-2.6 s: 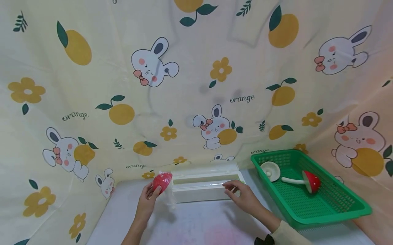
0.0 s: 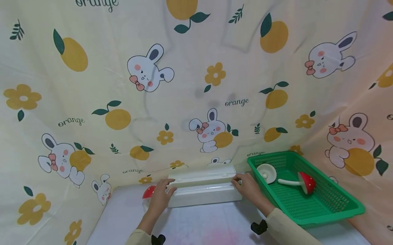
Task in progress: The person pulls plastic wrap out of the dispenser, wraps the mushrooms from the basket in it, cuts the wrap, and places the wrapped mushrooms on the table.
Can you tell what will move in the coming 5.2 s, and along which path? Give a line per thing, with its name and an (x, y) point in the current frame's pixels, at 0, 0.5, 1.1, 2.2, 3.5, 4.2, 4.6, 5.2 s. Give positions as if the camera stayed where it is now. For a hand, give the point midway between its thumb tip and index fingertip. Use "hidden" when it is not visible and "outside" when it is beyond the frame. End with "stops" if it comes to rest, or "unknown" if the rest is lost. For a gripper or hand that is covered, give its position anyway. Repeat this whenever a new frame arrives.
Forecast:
sheet of clear plastic wrap: (204, 186) (204, 186) (204, 184) (203, 182) (203, 174) (202, 170) (203, 167) (203, 164)
left hand: (179, 184) (182, 188) (179, 185) (178, 178) (176, 165) (175, 159) (174, 154) (173, 149)
right hand: (235, 182) (235, 180) (234, 181) (235, 172) (235, 158) (235, 151) (236, 147) (237, 140)

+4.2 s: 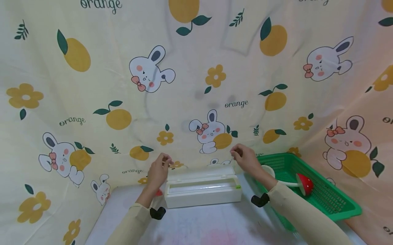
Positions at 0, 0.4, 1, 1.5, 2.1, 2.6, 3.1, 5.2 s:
sheet of clear plastic wrap: (202, 171) (202, 167) (202, 164) (202, 163) (201, 165) (203, 175) (205, 198) (210, 221)
left hand: (174, 160) (174, 155) (173, 149) (171, 144) (169, 150) (168, 168) (169, 197) unknown
right hand: (235, 152) (236, 148) (236, 141) (237, 136) (241, 144) (244, 163) (248, 193) outside

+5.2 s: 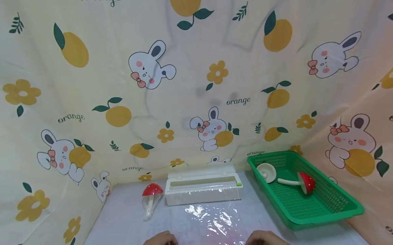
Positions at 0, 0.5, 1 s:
sheet of clear plastic wrap: (211, 219) (214, 226) (213, 230)
right hand: outside (253, 220) (267, 180)

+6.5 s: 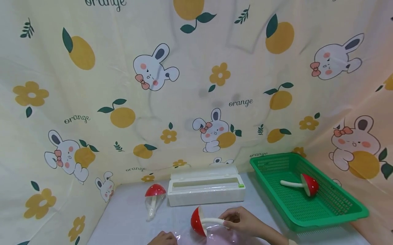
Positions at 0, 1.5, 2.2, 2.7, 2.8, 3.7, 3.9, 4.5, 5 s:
red toy mushroom with white stem: (203, 222) (205, 222) (205, 220) (206, 221) (206, 220) (206, 215) (206, 215) (203, 215) (202, 214)
sheet of clear plastic wrap: hidden (212, 232) (213, 232) (215, 230) (215, 230) (218, 228) (218, 227) (213, 220) (209, 216)
right hand: (224, 222) (224, 222) (224, 222) (225, 220) (230, 219) (248, 244) (246, 235) (230, 206) (221, 211)

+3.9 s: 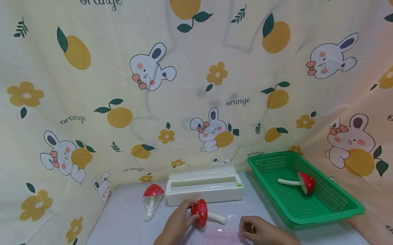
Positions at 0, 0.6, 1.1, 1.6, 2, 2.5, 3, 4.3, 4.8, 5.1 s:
red toy mushroom with white stem: (204, 214) (201, 214) (200, 213) (201, 211) (201, 209) (203, 206) (203, 199) (200, 183) (197, 174) (195, 171)
sheet of clear plastic wrap: (217, 226) (211, 219) (208, 216) (208, 212) (207, 210) (210, 206) (210, 199) (206, 185) (204, 177) (203, 175)
left hand: (202, 210) (199, 210) (199, 209) (199, 206) (199, 204) (200, 202) (200, 200) (197, 184) (195, 177) (193, 172)
right hand: (244, 234) (228, 205) (219, 210) (218, 218) (218, 215) (222, 206) (222, 196) (219, 186) (218, 177) (217, 171)

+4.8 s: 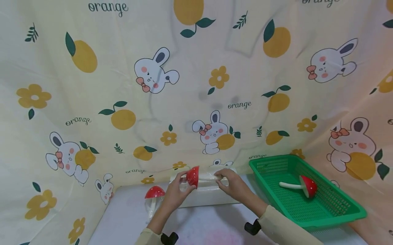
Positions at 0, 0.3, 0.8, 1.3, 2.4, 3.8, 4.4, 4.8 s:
red toy mushroom with white stem: (198, 176) (197, 173) (197, 167) (196, 163) (196, 177) (196, 183) (196, 179) (195, 176)
sheet of clear plastic wrap: (206, 179) (205, 176) (205, 171) (204, 168) (204, 179) (203, 184) (203, 180) (203, 177)
left hand: (196, 179) (195, 174) (194, 168) (194, 164) (193, 178) (192, 187) (192, 182) (192, 178)
right hand: (219, 179) (219, 174) (218, 168) (217, 164) (216, 177) (215, 185) (215, 184) (218, 177)

